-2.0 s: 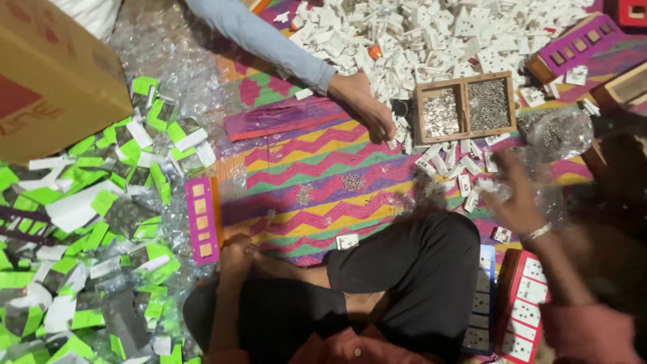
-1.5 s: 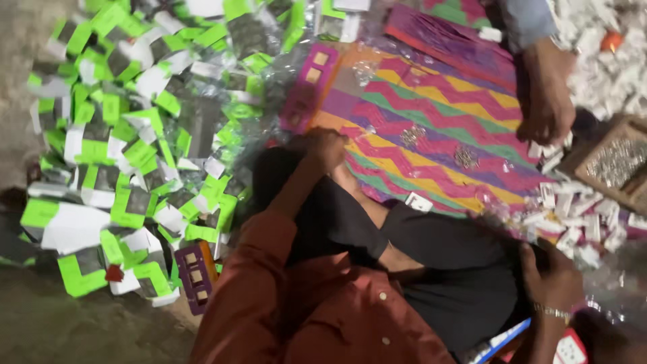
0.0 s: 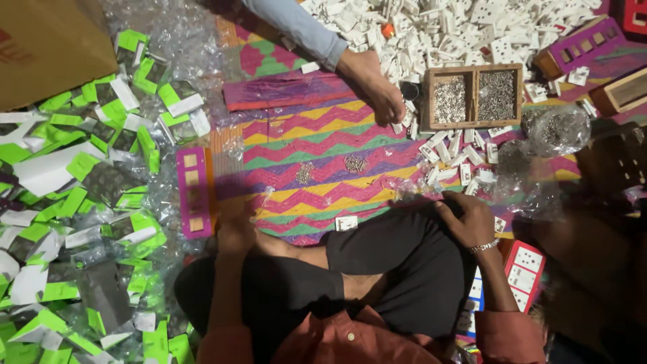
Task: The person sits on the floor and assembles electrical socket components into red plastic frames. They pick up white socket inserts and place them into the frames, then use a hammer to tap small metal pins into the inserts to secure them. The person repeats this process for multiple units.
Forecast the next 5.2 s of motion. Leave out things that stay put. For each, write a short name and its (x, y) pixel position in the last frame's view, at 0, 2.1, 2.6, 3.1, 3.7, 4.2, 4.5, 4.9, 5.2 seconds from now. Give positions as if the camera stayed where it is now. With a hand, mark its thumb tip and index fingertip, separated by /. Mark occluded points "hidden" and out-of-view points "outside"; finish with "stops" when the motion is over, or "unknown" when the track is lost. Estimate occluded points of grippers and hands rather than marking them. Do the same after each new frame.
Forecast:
red switchboard box with orange sides: hidden hidden hidden (494, 140) (399, 147) (271, 149) (227, 178) stops
small screwdriver with clear handle: (263, 198) hidden (255, 205) (253, 208) hidden hidden hidden hidden hidden
left hand: (249, 218)/(249, 207) (238, 220)/(242, 213) (251, 219)/(249, 208) (253, 222)/(249, 212) (331, 216)/(298, 177) (278, 212)/(254, 177) (240, 195)/(220, 178) (238, 204)/(216, 194) (238, 205)/(222, 197)

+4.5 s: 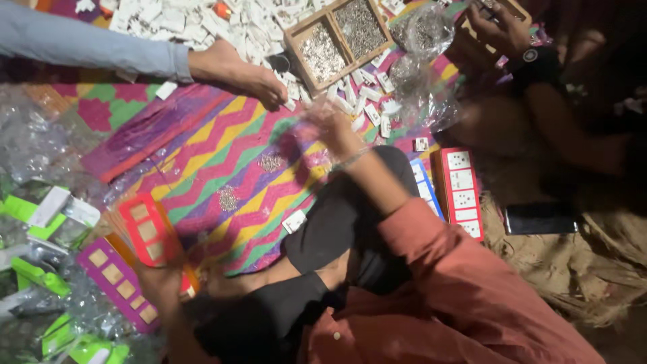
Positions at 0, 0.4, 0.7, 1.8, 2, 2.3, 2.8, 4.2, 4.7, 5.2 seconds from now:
red faceplate with cutouts: hidden hidden hidden (459, 26) (444, 37) (339, 53) outside (117, 299) stops
shallow wooden base box: hidden hidden hidden hidden hidden (349, 66) (111, 247) (181, 274) (188, 272) (199, 285)
purple switchboard box: hidden hidden hidden (493, 58) (479, 67) (378, 79) (159, 192) (106, 248) (112, 247) (112, 246)
left hand: (181, 249)/(149, 246) (186, 257)/(158, 262) (187, 258)/(166, 260) (436, 31)/(419, 36) (413, 48)/(411, 53) (313, 91)/(312, 86) (82, 309)/(104, 294) (136, 286)/(130, 278) (146, 284)/(119, 274) (135, 290)/(136, 304)
right hand: (319, 100)/(299, 100) (487, 48)/(455, 48) (476, 64)/(453, 65) (471, 76)/(464, 67) (456, 83)/(455, 77) (375, 110)/(362, 100) (198, 204)/(190, 194) (151, 231)/(107, 222) (159, 227)/(117, 211) (298, 156)/(282, 128)

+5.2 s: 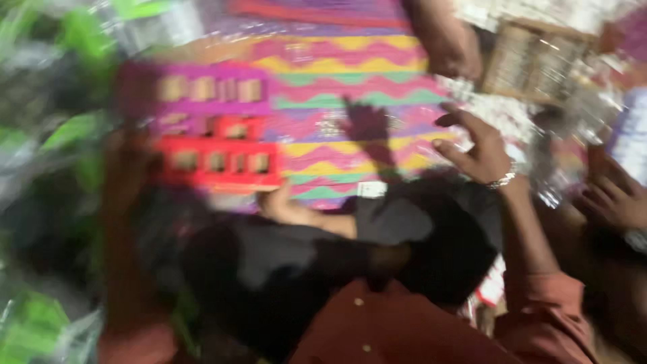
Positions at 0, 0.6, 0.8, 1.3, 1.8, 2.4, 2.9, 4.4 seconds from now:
red faceplate with cutouts: (214, 162) (358, 221) (358, 221) (358, 221) (358, 221) (358, 221) (358, 221) (241, 202)
left hand: (154, 142)/(144, 157) (116, 124)/(88, 99) (189, 121)/(172, 107) (264, 158)/(255, 138) (261, 151)/(242, 119) (256, 153)/(237, 118) (255, 155)/(234, 120) (238, 136)/(219, 116)
right hand: (437, 147)/(443, 109) (576, 241)/(626, 237) (568, 231)/(606, 220) (458, 175)/(493, 150) (457, 175)/(485, 151) (460, 175)/(481, 156) (458, 175)/(471, 159) (482, 177)/(490, 170)

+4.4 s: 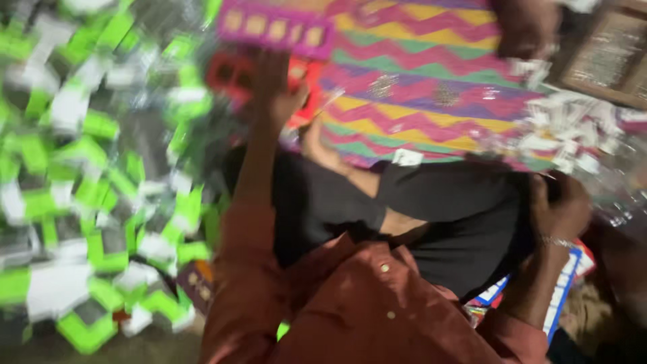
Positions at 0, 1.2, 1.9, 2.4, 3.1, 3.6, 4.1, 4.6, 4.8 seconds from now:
red faceplate with cutouts: (265, 76) hidden (413, 134) (416, 139) (405, 147) (397, 146) (405, 138) (408, 132) (402, 140)
white socket insert: (407, 158) (402, 158) (478, 150) hidden hidden hidden hidden hidden hidden
right hand: (537, 180)/(550, 177) (403, 169)/(409, 139) (465, 162)/(474, 147) (429, 129)/(456, 107) (441, 111)/(457, 92) (446, 117)/(449, 117) (461, 125)/(461, 115) (464, 129)/(473, 115) (442, 133)/(442, 133)

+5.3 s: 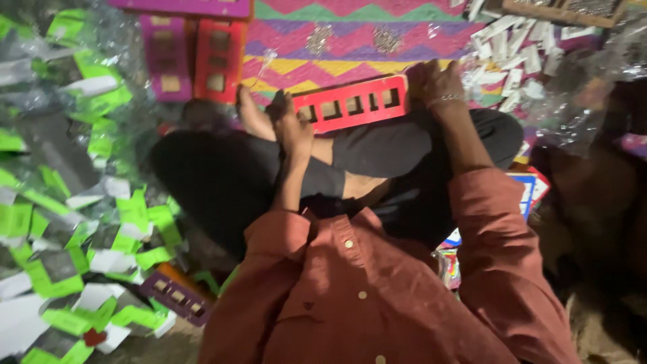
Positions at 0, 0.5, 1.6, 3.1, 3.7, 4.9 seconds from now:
red faceplate with cutouts: (346, 105) (337, 98) (407, 113) (344, 85) (362, 100) (370, 104)
white socket insert: hidden (461, 61) (347, 127) (293, 111) (312, 115) (324, 118)
left hand: (301, 109)/(285, 85) (295, 101)/(286, 81) (333, 107)/(338, 93) (279, 107)/(279, 91) (303, 105)/(304, 92) (320, 107)/(319, 95)
right hand: (414, 71)/(420, 62) (439, 59)/(448, 46) (356, 116)/(354, 100) (428, 29)/(434, 11) (400, 23)/(396, 19) (327, 110)/(326, 103)

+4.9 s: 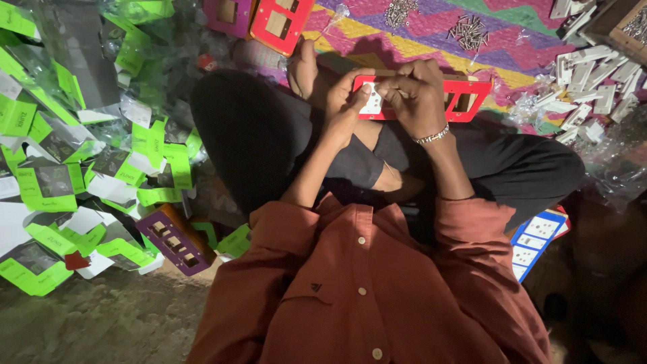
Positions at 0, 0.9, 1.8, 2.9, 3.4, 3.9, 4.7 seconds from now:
red faceplate with cutouts: (425, 98) (345, 81) (363, 167) (378, 167) (378, 173) stops
white socket insert: (370, 99) (356, 86) (367, 108) (375, 113) (377, 117) stops
left hand: (371, 86)/(373, 73) (357, 86)/(349, 73) (358, 100)/(363, 88) (367, 109)/(372, 88) (367, 113)/(373, 93) stops
right hand: (381, 93)/(383, 85) (386, 101)/(383, 87) (410, 7)/(411, 3) (381, 113)/(377, 99) (381, 116)/(379, 103) (379, 111)/(380, 105) (380, 103)/(379, 108)

